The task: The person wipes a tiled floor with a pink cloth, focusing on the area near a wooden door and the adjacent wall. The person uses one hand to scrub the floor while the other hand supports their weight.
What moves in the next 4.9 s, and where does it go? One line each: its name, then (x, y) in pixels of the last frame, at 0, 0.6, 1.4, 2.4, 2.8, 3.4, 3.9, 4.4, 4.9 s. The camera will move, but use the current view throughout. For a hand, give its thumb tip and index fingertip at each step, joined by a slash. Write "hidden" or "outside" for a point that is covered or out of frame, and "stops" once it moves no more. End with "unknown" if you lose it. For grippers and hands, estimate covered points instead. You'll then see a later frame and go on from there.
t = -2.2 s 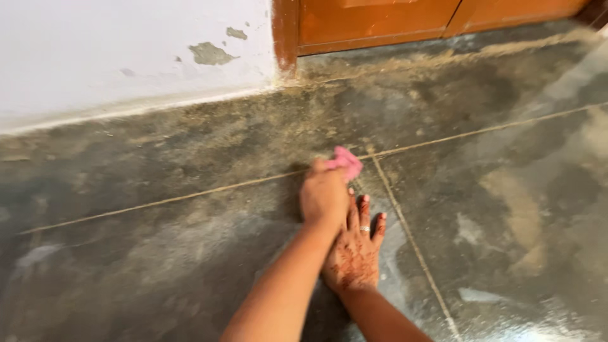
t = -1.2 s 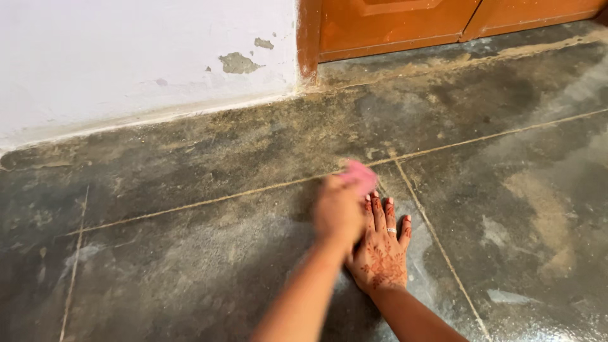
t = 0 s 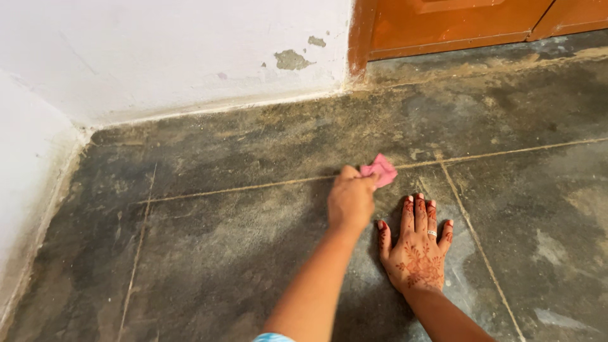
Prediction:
pink cloth: (380, 171) (133, 249) (179, 161) outside (147, 189) (14, 296) (177, 223) (85, 302) (151, 265)
left hand: (370, 185)/(372, 183) (116, 266)/(118, 265) (166, 162)/(179, 165) outside (149, 206)/(152, 200) (26, 299)/(10, 290) (169, 237)/(170, 227) (88, 329)/(69, 306) (157, 287)/(152, 268)
right hand: (384, 225)/(413, 198) (247, 242)/(268, 205) (207, 254)/(229, 215) (193, 253)/(220, 213) (199, 254)/(222, 214) (196, 251)/(221, 212) (200, 257)/(220, 216) (188, 252)/(215, 214) (401, 281)/(418, 254)

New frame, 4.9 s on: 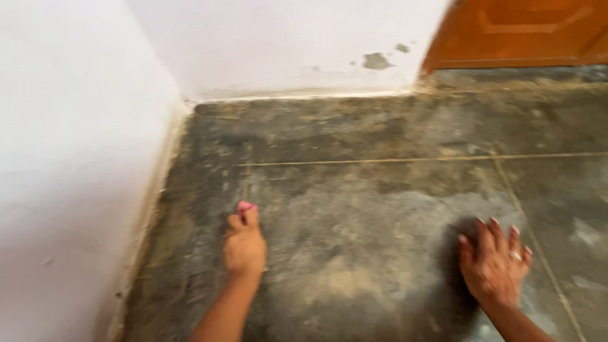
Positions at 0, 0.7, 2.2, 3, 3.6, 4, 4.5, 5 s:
pink cloth: (247, 208) (534, 182) (318, 210) (327, 212) (318, 221) (285, 172) (259, 231) (495, 326)
left hand: (251, 225)/(246, 211) (536, 190)/(526, 200) (321, 219)/(320, 205) (326, 232)/(326, 222) (311, 241)/(314, 227) (286, 182)/(292, 180) (263, 241)/(260, 243) outside/(485, 311)
right hand: (454, 237)/(470, 218) (485, 258)/(508, 236) (483, 258)/(504, 238) (449, 270)/(464, 242) (394, 272)/(411, 245) (393, 273)/(408, 244) (391, 270)/(409, 240) outside/(599, 297)

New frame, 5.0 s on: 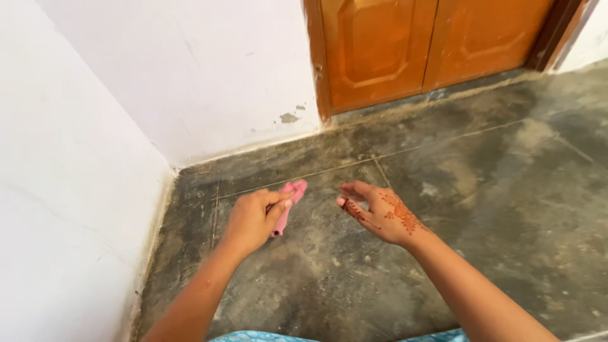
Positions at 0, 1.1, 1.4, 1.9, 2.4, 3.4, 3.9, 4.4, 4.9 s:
pink cloth: (289, 199) outside outside (337, 262) (444, 230) (380, 210) (367, 216) (353, 223) (358, 241)
left hand: (286, 204)/(289, 197) outside outside (340, 257)/(331, 252) (449, 244)/(440, 238) (378, 215)/(371, 214) (435, 259)/(432, 254) (357, 231)/(354, 228) (355, 249)/(356, 245)
right hand: (338, 203)/(343, 189) outside outside (475, 222)/(459, 215) (489, 221)/(475, 216) (472, 221)/(457, 216) (461, 221)/(447, 218) (455, 224)/(442, 222) (436, 237)/(430, 236)

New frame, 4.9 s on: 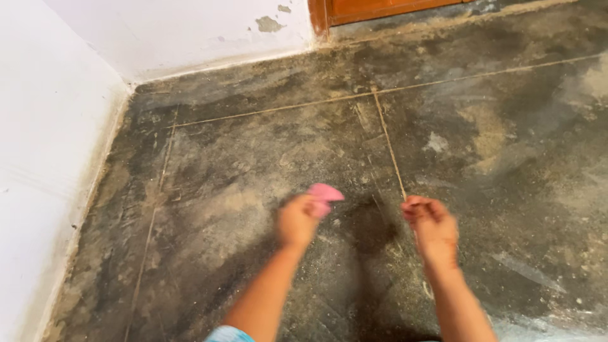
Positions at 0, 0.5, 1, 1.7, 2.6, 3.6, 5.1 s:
pink cloth: (324, 198) (314, 223) (168, 192) (295, 172) (71, 266) (197, 218) (329, 242)
left hand: (318, 207)/(321, 202) (308, 228)/(306, 223) (179, 192)/(167, 194) (291, 175)/(296, 174) (73, 265)/(59, 266) (193, 232)/(196, 237) (325, 254)/(319, 240)
right hand: (415, 202)/(409, 199) (322, 232)/(366, 206) (322, 235)/(364, 210) (331, 235)/(368, 212) (331, 231)/(368, 208) (332, 235)/(363, 211) (402, 309)/(423, 274)

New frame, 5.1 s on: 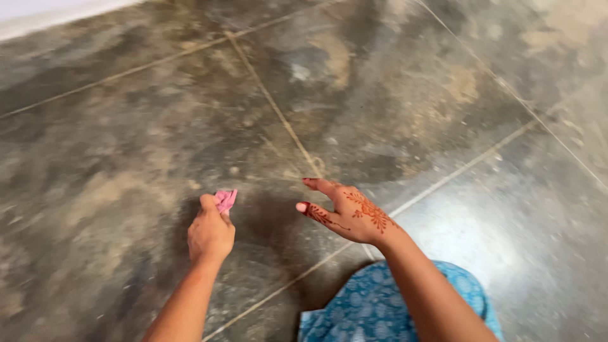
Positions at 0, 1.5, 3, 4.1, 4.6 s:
pink cloth: (225, 201) outside outside outside (549, 142)
left hand: (225, 213)/(215, 203) outside outside outside (547, 171)/(545, 164)
right hand: (301, 210)/(308, 183) outside outside outside (600, 156)/(593, 149)

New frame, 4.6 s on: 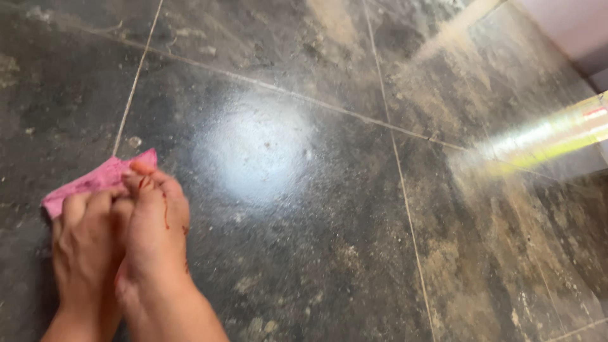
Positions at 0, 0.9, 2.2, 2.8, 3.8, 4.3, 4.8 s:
pink cloth: (99, 181) outside outside outside outside hidden outside
left hand: (136, 218)/(131, 205) outside outside outside outside unknown
right hand: (142, 179)/(138, 165) outside outside outside outside outside outside

